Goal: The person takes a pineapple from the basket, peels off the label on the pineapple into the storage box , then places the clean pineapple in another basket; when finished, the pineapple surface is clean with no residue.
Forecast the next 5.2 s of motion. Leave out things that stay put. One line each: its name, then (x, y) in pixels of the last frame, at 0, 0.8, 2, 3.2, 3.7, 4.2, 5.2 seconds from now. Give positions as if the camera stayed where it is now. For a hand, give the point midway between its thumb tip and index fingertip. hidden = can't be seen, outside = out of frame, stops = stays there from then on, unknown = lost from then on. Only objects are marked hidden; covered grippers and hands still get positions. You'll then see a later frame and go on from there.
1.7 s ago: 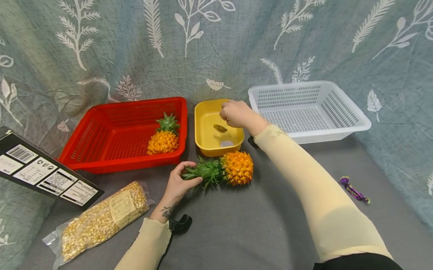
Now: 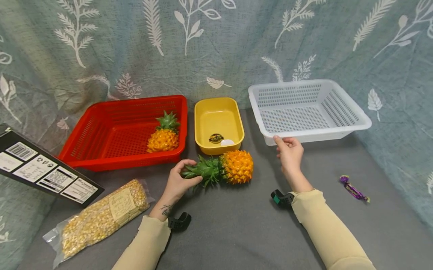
orange pineapple with green crown: (230, 168) (230, 171) (228, 171) (226, 194) stops
left hand: (192, 169) (192, 173) (242, 167) (217, 183) (217, 191) stops

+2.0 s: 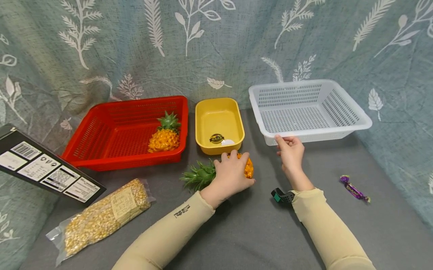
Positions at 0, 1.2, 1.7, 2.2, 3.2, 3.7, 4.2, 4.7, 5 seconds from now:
orange pineapple with green crown: (229, 171) (226, 193) (226, 192) (226, 192) (225, 191) (219, 197) (207, 191) (165, 124) (139, 116)
left hand: (243, 167) (217, 182) (217, 190) (217, 191) (219, 192) (211, 199) (193, 194) (150, 125) (130, 112)

